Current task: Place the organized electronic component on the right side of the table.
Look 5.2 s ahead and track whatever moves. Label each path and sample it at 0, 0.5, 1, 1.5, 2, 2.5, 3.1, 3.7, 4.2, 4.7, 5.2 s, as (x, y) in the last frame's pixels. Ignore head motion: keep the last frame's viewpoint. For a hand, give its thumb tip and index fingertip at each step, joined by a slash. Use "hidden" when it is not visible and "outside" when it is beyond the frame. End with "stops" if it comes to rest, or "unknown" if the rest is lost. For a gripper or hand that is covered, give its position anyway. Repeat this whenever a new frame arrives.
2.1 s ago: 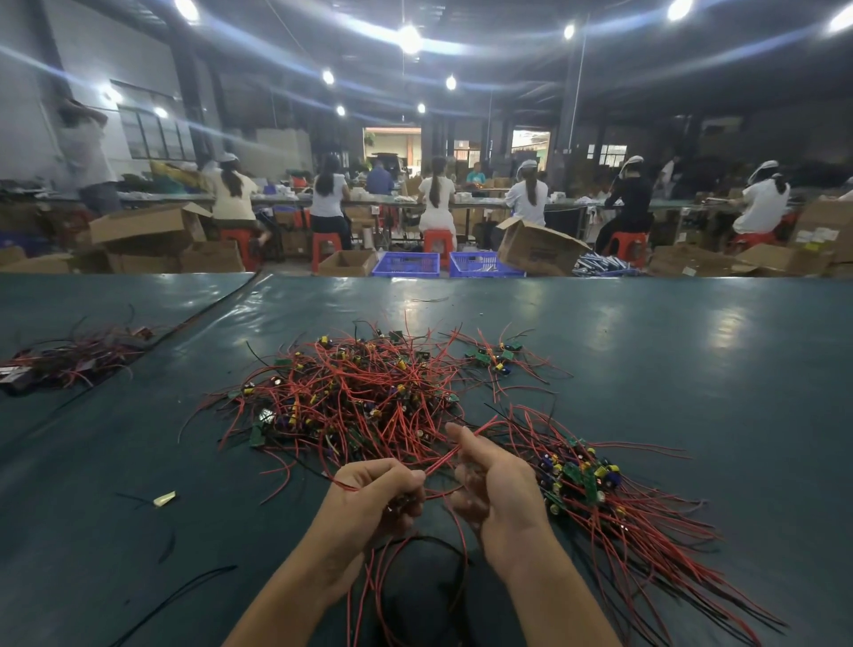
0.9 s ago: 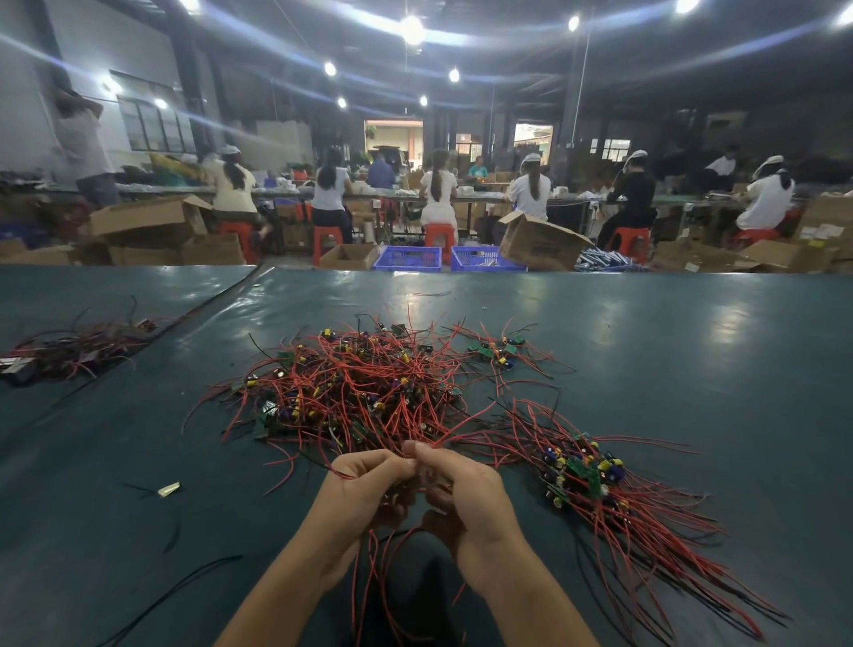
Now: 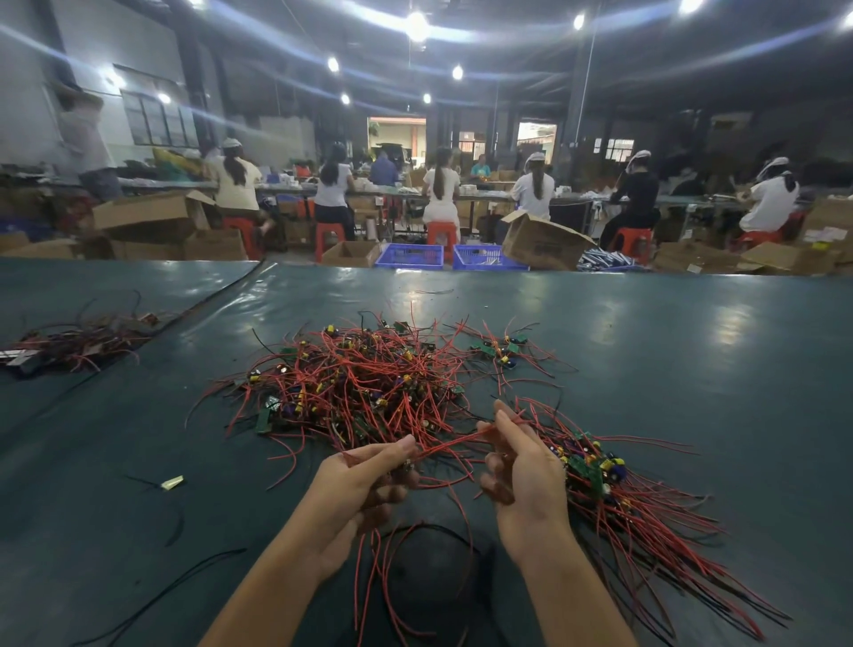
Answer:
small circuit board with red wires: (407, 460) (385, 428) (400, 429) (427, 486) (428, 511) (422, 476) (417, 439) hidden hidden hidden hidden
left hand: (417, 442)/(421, 455) (380, 426)/(383, 426) (394, 428)/(430, 440) (441, 467)/(445, 489) (456, 497)/(458, 519) (434, 455)/(431, 480) (412, 430)/(428, 448) (397, 481)/(389, 453) (383, 470)/(377, 430) (389, 462)/(375, 420) (359, 448)/(362, 422)
right hand: (490, 416)/(486, 404) (482, 410)/(468, 407) (449, 414)/(425, 432) (424, 447)/(414, 455) (463, 432)/(455, 437) (441, 409)/(440, 421) (419, 443)/(417, 422) (517, 427)/(533, 397) (437, 463)/(431, 441) stops

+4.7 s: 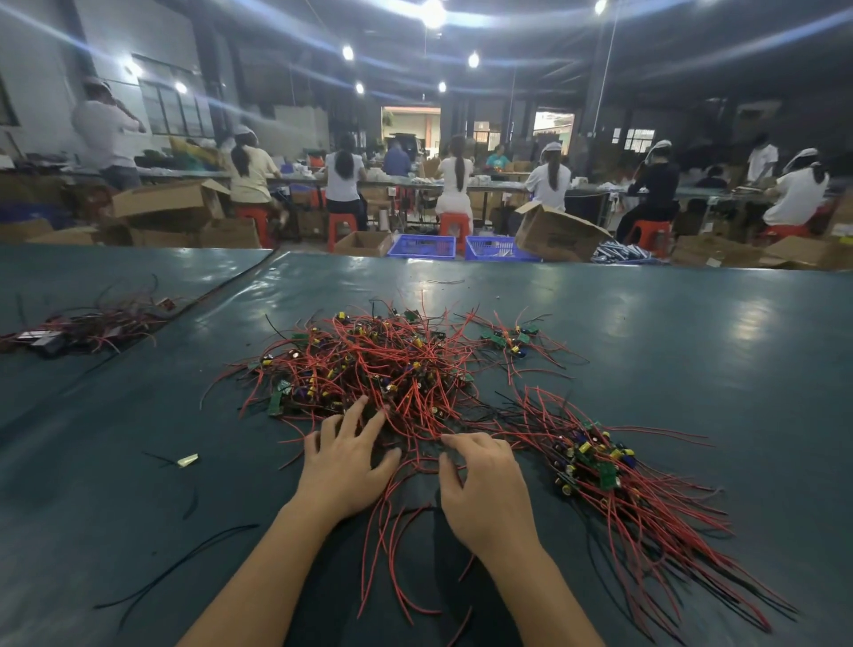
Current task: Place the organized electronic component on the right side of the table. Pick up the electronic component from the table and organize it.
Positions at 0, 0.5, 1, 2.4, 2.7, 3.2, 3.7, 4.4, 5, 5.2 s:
small circuit board with red and black wires: hidden (361, 421) (378, 404) (436, 436) (425, 442) (427, 457) (422, 468) (425, 476) (432, 487) (426, 476)
left hand: (397, 446)/(384, 405) (368, 431)/(371, 406) (397, 405)/(372, 370) (415, 427)/(404, 420) (428, 421)/(414, 431) (437, 433)/(419, 464) (436, 446)/(441, 474) (432, 454)/(434, 485) (444, 466)/(438, 500) (438, 451)/(438, 486)
right hand: (443, 445)/(441, 425) (440, 444)/(438, 420) (431, 437)/(430, 417) (445, 413)/(441, 427) (429, 420)/(416, 432) (445, 417)/(439, 426) (444, 415)/(435, 427) (439, 436)/(436, 426) (498, 412)/(497, 399) (501, 396)/(488, 398)

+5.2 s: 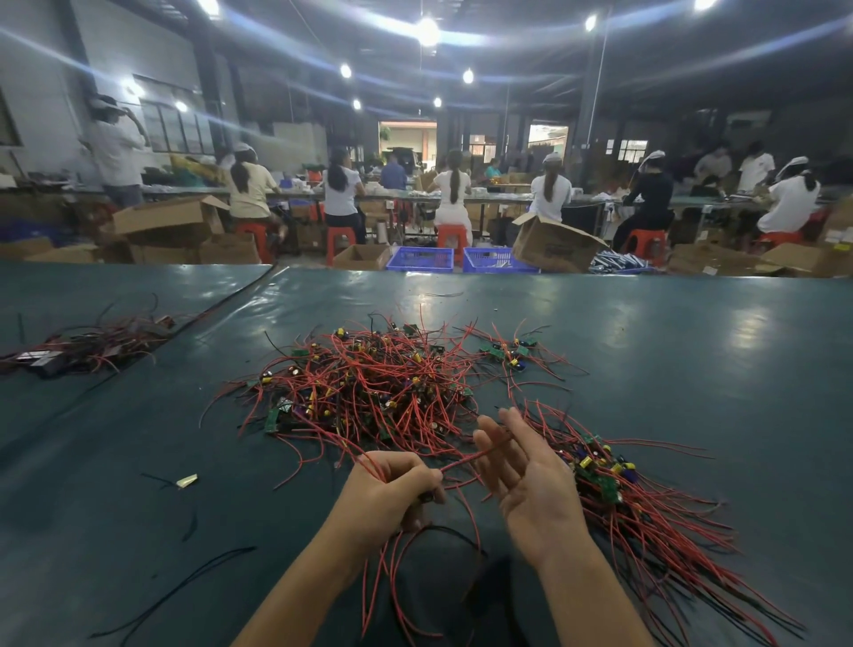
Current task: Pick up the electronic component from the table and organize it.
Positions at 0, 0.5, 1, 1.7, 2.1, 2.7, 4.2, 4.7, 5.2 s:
small circuit board with red and black wires: (426, 495) (416, 485) (428, 490) (411, 492) (410, 491) (382, 422) (418, 472) (433, 501) (436, 509)
left hand: (438, 469)/(438, 505) (428, 460)/(432, 492) (435, 480)/(437, 503) (431, 478)/(420, 510) (430, 478)/(418, 509) (375, 409)/(389, 425) (435, 442)/(450, 468) (452, 473)/(446, 506) (460, 485)/(451, 519)
right hand: (500, 412)/(487, 414) (445, 438)/(444, 437) (426, 467)/(411, 470) (468, 438)/(471, 449) (497, 424)/(493, 422) (498, 410)/(492, 410) (422, 451)/(408, 454) (459, 446)/(454, 445) (502, 430)/(496, 433)

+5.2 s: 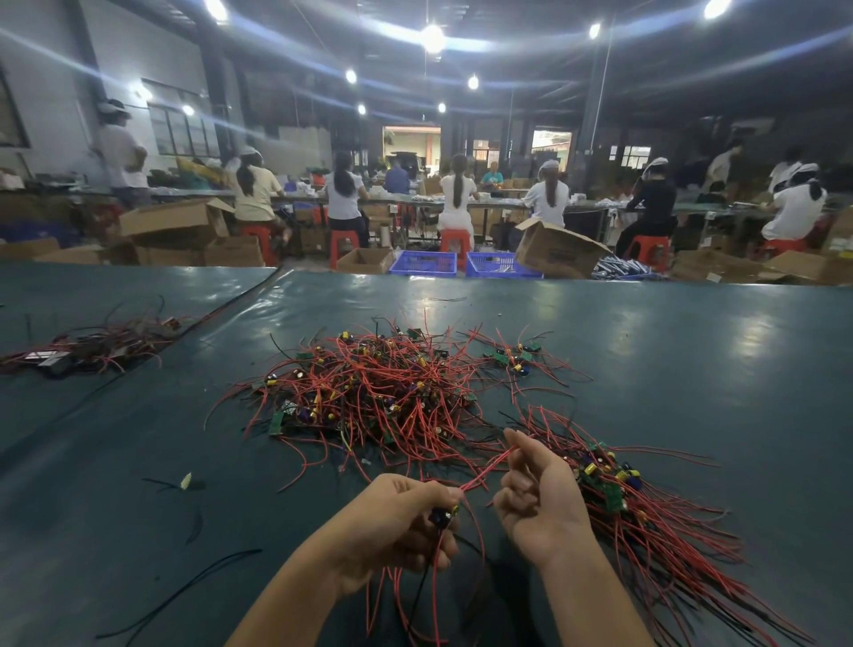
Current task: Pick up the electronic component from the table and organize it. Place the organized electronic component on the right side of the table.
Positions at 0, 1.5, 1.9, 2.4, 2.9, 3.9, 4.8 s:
small circuit board with red and black wires: (441, 515) (511, 416) (554, 407) (607, 438) hidden hidden hidden
left hand: (465, 491)/(456, 525) (412, 442)/(432, 446) (410, 446)/(431, 451) (409, 448)/(432, 453) (387, 449)/(399, 452) (396, 458)/(394, 449) (390, 451)/(408, 456)
right hand: (506, 436)/(501, 439) (513, 416)/(509, 405) (543, 411)/(547, 406) (587, 427)/(591, 438) (556, 425)/(556, 421) (454, 445)/(451, 439) (428, 458)/(422, 452)

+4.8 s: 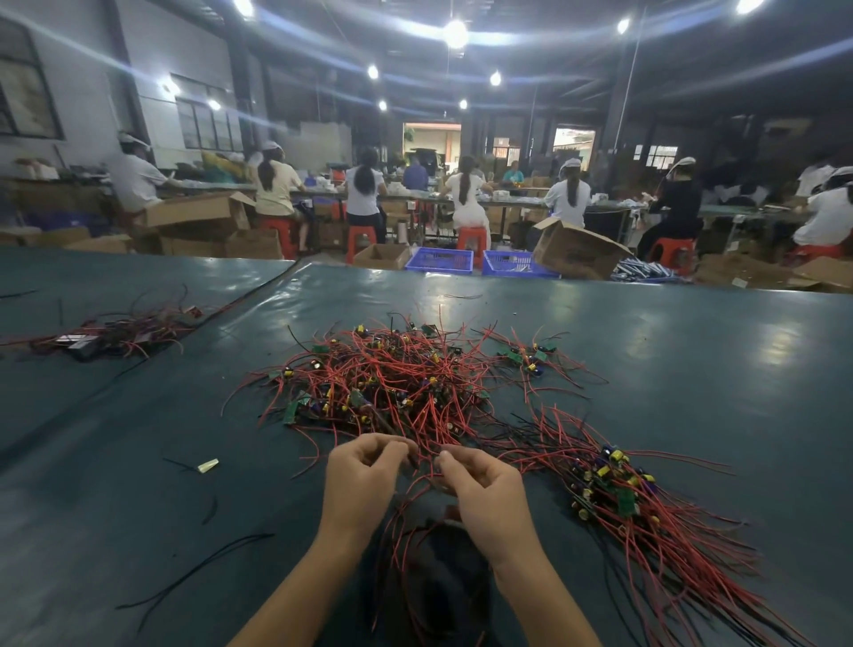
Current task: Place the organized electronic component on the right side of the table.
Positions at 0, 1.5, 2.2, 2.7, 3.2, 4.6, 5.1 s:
circuit board with black sleeved cable: (418, 463) (446, 446) (473, 442) (410, 453) (417, 461) (380, 431) (451, 496)
left hand: (401, 444)/(419, 450) (442, 467)/(449, 461) (456, 441)/(458, 495) (445, 438)/(451, 463) (438, 442)/(441, 494) (392, 419)/(373, 460) (468, 521)/(442, 524)
right hand: (439, 452)/(433, 447) (463, 426)/(442, 443) (487, 433)/(485, 446) (434, 449)/(428, 461) (455, 444)/(444, 443) (530, 421)/(491, 418) (423, 455)/(409, 467)

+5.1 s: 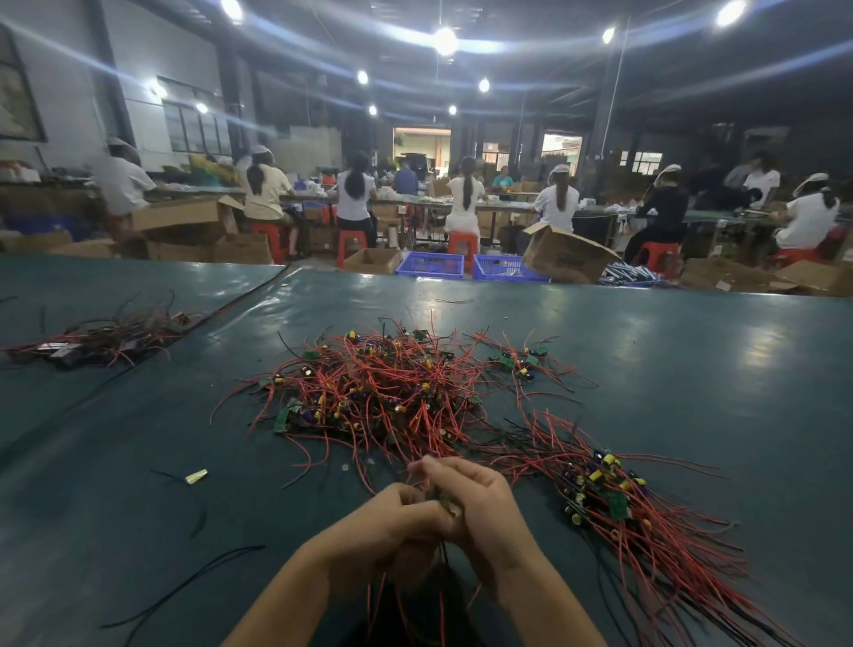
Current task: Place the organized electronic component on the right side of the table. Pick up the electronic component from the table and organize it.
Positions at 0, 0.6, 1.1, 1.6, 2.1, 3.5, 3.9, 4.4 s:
circuit board with black sleeved cable: (445, 504) (443, 442) (442, 453) (407, 451) (535, 422) (576, 449) stops
small circuit board with red wires: hidden hidden hidden hidden hidden hidden (389, 468) (385, 429)
left hand: (463, 529)/(436, 533) (455, 486)/(455, 479) (432, 448)/(430, 503) (437, 445)/(413, 499) (405, 421)/(436, 473) (407, 462)/(393, 499) (391, 446)/(400, 468) (376, 420)/(401, 434)
right hand: (417, 463)/(402, 476) (454, 440)/(448, 439) (450, 441)/(441, 447) (497, 416)/(460, 432) (548, 428)/(530, 435) (441, 411)/(436, 434) (449, 440)/(443, 474) (454, 443)/(454, 498)

